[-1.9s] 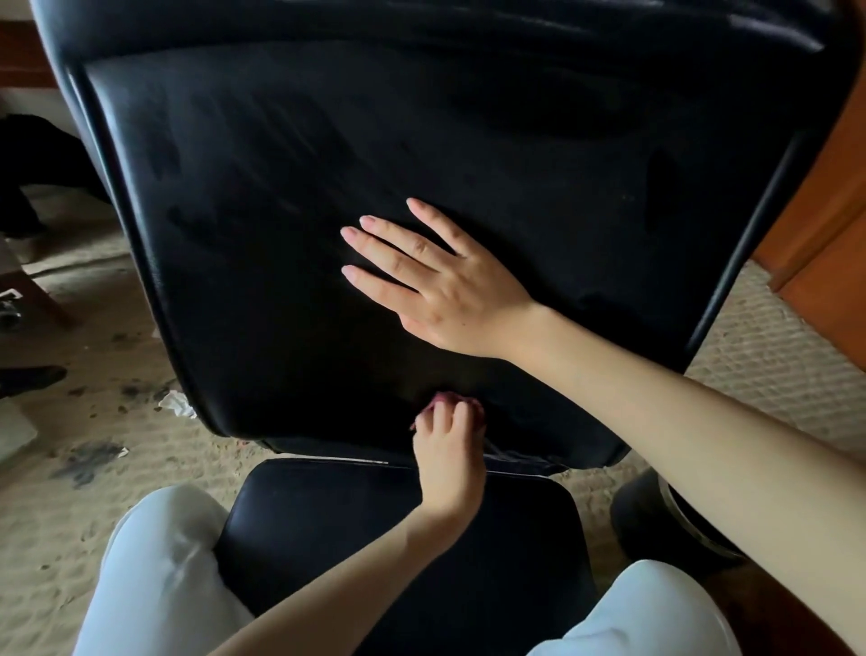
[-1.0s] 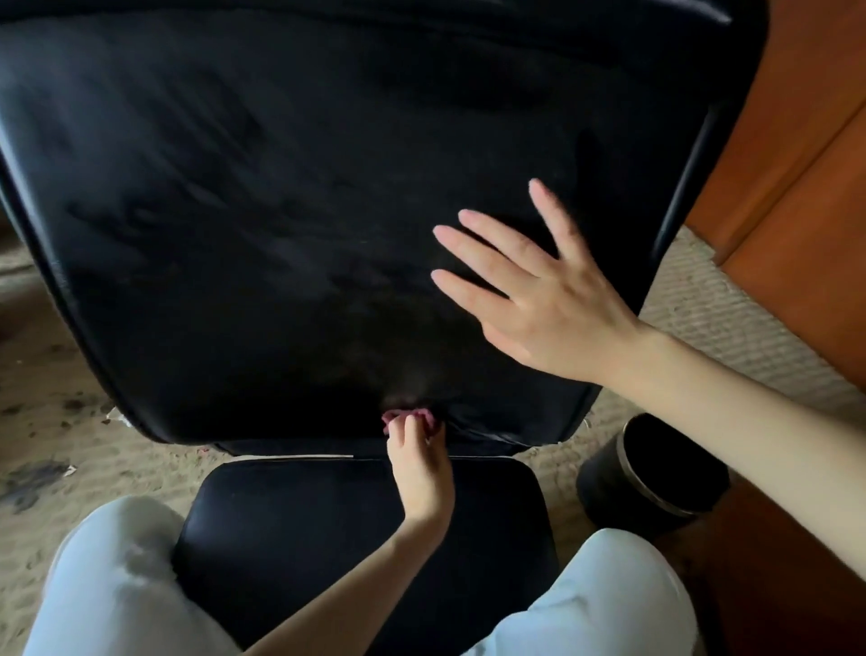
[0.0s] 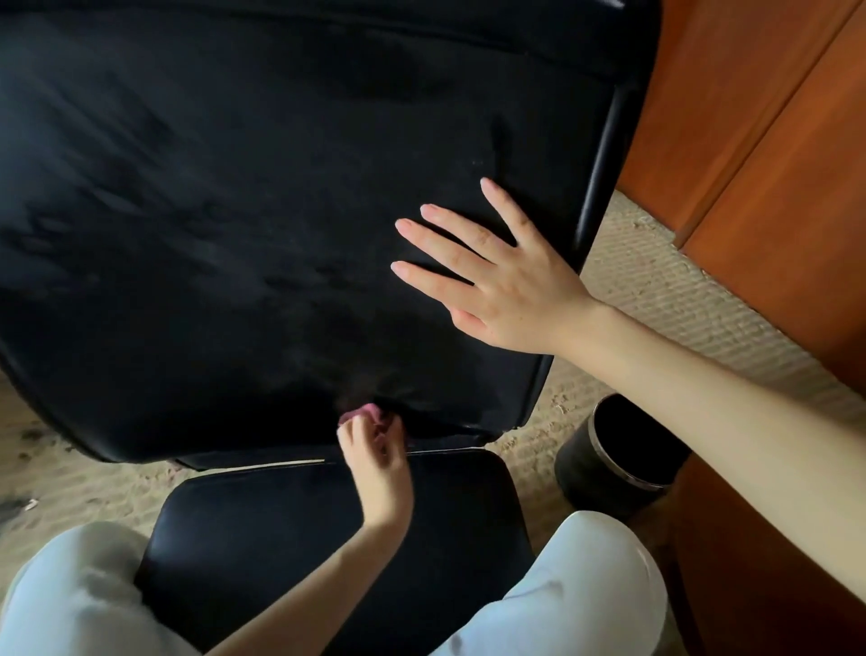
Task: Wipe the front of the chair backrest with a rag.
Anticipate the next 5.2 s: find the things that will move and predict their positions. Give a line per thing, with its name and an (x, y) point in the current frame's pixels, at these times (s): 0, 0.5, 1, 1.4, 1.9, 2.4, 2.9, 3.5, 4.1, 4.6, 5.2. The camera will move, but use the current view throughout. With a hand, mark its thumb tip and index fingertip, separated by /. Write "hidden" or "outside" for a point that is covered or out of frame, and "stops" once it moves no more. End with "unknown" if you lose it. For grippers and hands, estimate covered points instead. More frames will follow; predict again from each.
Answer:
maroon rag: (367, 418) (594, 441) (490, 389) (541, 244) (515, 425) (530, 519) (545, 376) (446, 499) (164, 218) outside outside
black swivel chair: (298, 271) (298, 271) (298, 271) (298, 271) (298, 271) (298, 271) (298, 271) (298, 271) (298, 271) (298, 271) (282, 182)
left hand: (394, 419)/(391, 415) (594, 456)/(608, 456) (484, 391)/(472, 398) (529, 278)/(518, 295) (498, 452)/(495, 452) (501, 511)/(530, 484) (504, 416)/(527, 412) (445, 482)/(452, 452) (186, 255)/(191, 235) outside outside
right hand: (450, 277)/(402, 243) (449, 275)/(404, 242) (454, 258)/(419, 240) (612, 146)/(579, 138) (564, 243)/(531, 236) (552, 270)/(525, 264) (552, 255)/(536, 257) (509, 245)/(491, 249) (145, 261)/(103, 140) outside outside

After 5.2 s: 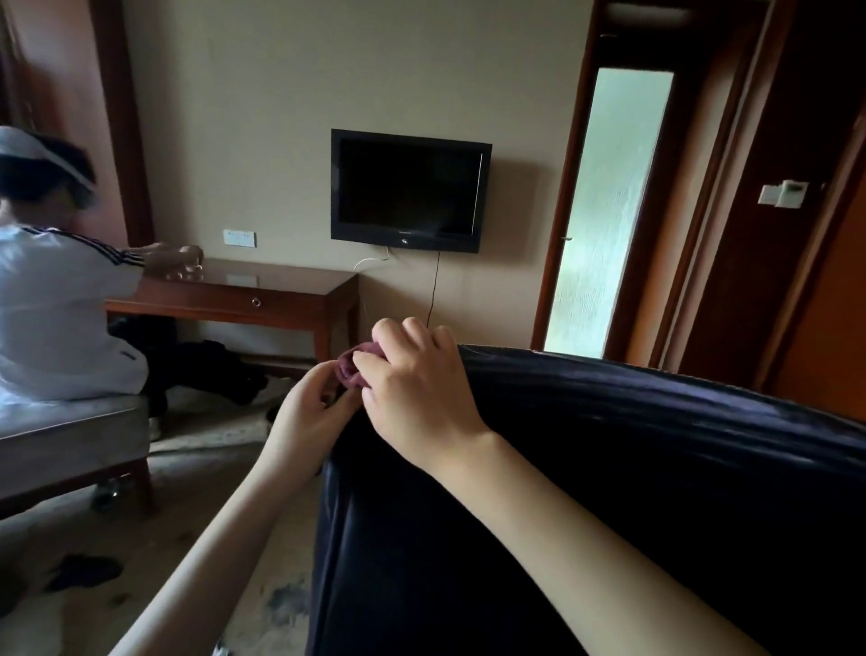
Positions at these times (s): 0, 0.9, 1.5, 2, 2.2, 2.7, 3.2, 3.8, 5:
maroon rag: (356, 364) (380, 394) (387, 391) (601, 426) (778, 449) (740, 415) (850, 408) outside outside
black swivel chair: (582, 555) (599, 574) (611, 596) (592, 609) (572, 603) (545, 562) (549, 550) (564, 551) (580, 583)
left hand: (373, 386)/(370, 375) (346, 373)/(363, 363) (346, 373)/(363, 364) (421, 371)/(422, 338) (534, 388)/(526, 356) (567, 364)/(573, 358) (584, 368)/(579, 380) (636, 394)/(647, 394) (648, 372)/(663, 396)
right hand: (377, 373)/(379, 376) (415, 381)/(399, 373) (414, 374)/(414, 375) (634, 416)/(591, 409) (841, 446)/(768, 430) (802, 435)/(729, 392) outside outside outside

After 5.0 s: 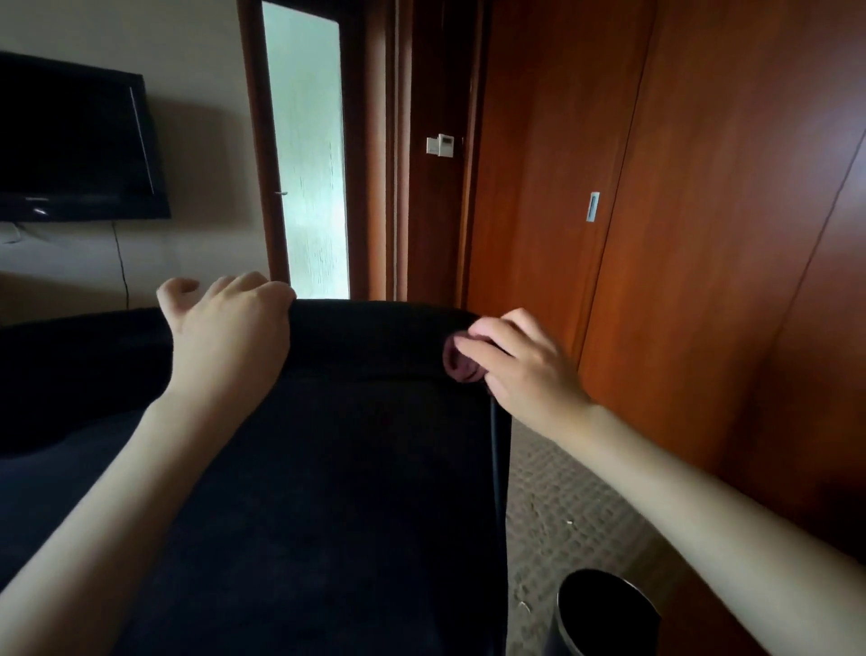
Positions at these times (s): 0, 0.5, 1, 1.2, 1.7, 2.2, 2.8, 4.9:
maroon rag: (464, 357) (545, 486) (511, 449) (519, 576) (365, 329) outside outside outside
black swivel chair: (257, 521) (280, 520) (301, 529) (303, 526) (229, 563) (229, 563) (173, 550) (225, 506)
left hand: (251, 306)/(274, 325) (455, 320)/(428, 308) (466, 319)/(437, 309) (467, 319)/(439, 310) (287, 295)/(281, 258) outside outside outside
right hand: (491, 339)/(466, 334) (559, 495)/(536, 457) (527, 457)/(509, 438) (521, 567)/(503, 554) (382, 325)/(376, 298) outside outside outside

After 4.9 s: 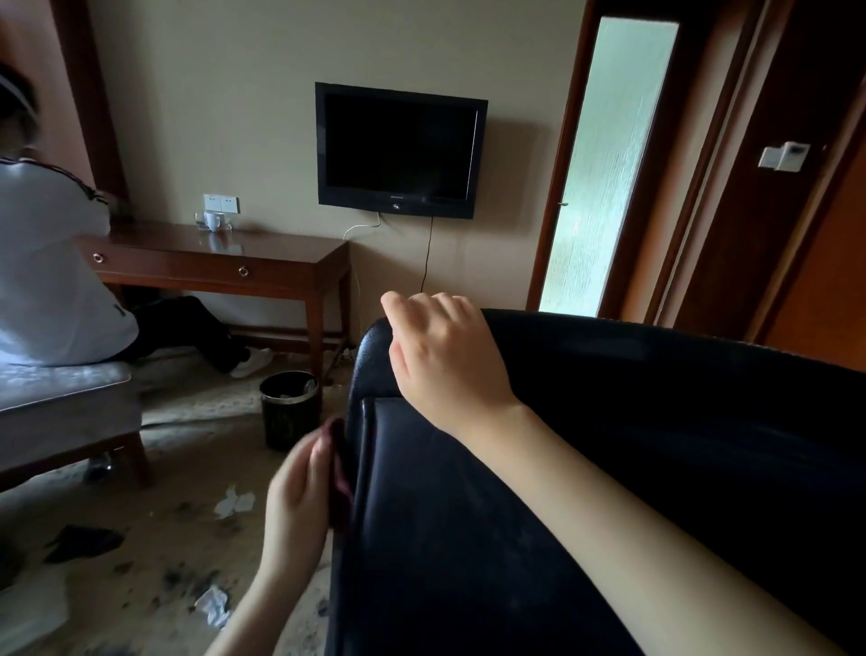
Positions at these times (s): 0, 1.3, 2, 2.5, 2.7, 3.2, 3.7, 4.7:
maroon rag: (337, 473) (359, 387) (328, 518) outside outside (329, 481) (320, 629) (356, 289)
black swivel chair: (595, 527) (548, 575) (553, 576) (558, 595) (557, 595) (574, 597) (594, 596) (588, 556)
left hand: (320, 431)/(344, 419) (365, 435)/(360, 391) (330, 566)/(326, 524) outside outside (330, 495)/(351, 519) (322, 636)/(329, 650) (334, 286)/(345, 281)
right hand: (411, 324)/(398, 310) (401, 330)/(402, 310) (408, 328)/(405, 311) (407, 327)/(406, 309) (404, 327)/(405, 304) (401, 327)/(396, 293) (404, 332)/(401, 319) (508, 296)/(527, 339)

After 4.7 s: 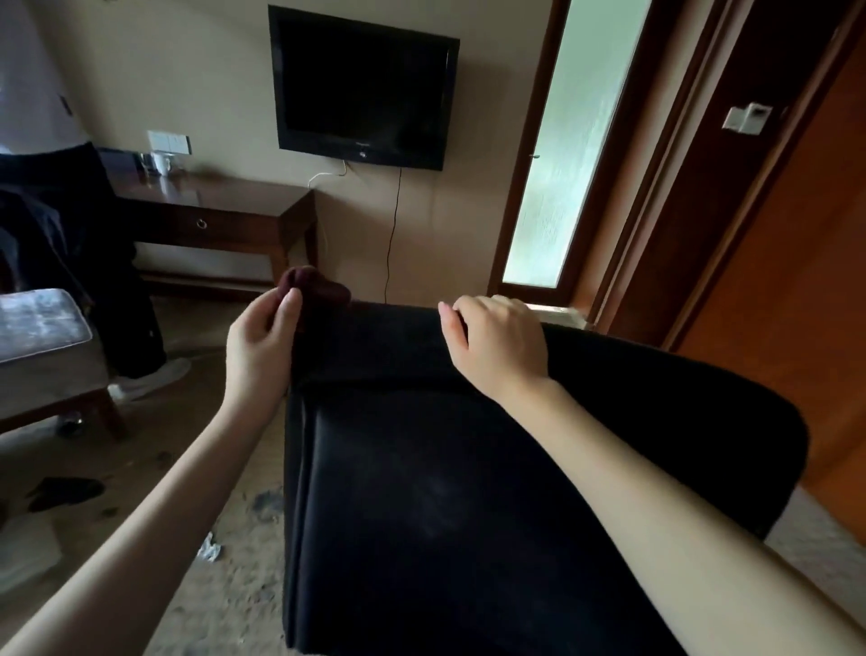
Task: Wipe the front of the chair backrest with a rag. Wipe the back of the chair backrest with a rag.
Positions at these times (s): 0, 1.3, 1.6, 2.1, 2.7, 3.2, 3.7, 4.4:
maroon rag: (314, 292) (30, 355) outside outside hidden hidden hidden hidden
black swivel chair: (507, 500) (109, 617) outside hidden hidden hidden hidden hidden
left hand: (294, 291)/(303, 284) (36, 322)/(52, 314) outside outside unknown
right hand: (447, 299)/(465, 333) (119, 350)/(147, 387) outside outside unknown

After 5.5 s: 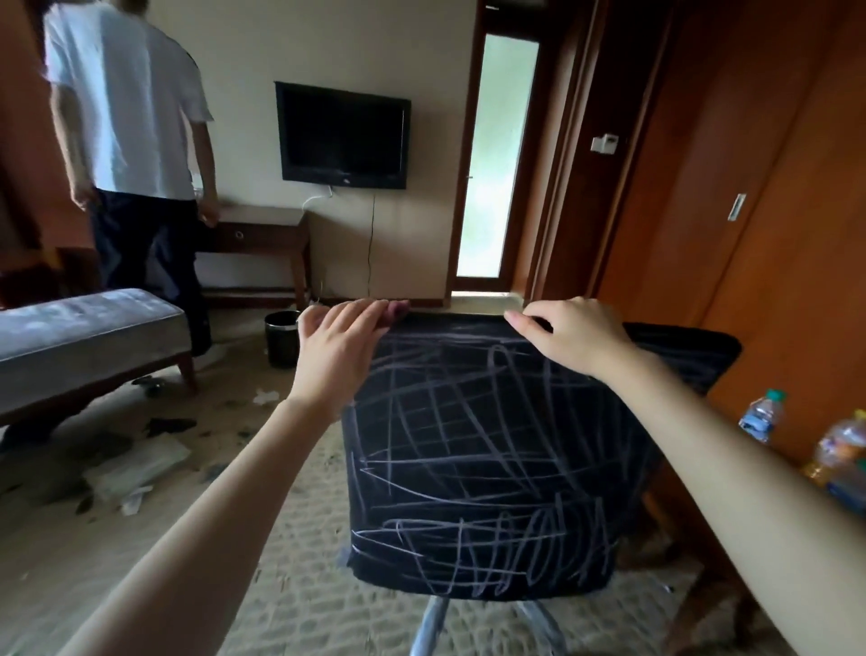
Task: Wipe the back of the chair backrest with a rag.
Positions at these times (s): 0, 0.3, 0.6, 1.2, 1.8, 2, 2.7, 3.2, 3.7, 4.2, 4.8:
maroon rag: (392, 314) (346, 309) (366, 358) (424, 348) (333, 353) (374, 338) (331, 337) (460, 330) (309, 325) (325, 368) (320, 333)
black swivel chair: (494, 460) (503, 449) (520, 442) (544, 461) (543, 453) (535, 444) (535, 440) (531, 432) (529, 436) (520, 440) (523, 445)
left hand: (384, 321)/(382, 306) (356, 336)/(335, 311) (402, 367)/(388, 349) (470, 362)/(451, 331) (369, 349)/(351, 335) (418, 343)/(399, 321) (376, 337)/(351, 312) (517, 360)/(524, 335) (353, 323)/(332, 298) (346, 389)/(330, 353) (319, 339)/(328, 333)
right hand: (506, 308)/(526, 328) (494, 308)/(509, 322) (485, 308)/(495, 314) (511, 316)/(512, 317) (513, 311)/(514, 320) (496, 308)/(507, 323) (489, 299)/(510, 334) (492, 304)/(495, 323) (490, 310)/(512, 324) (472, 310)/(495, 323) (508, 314)/(525, 321)

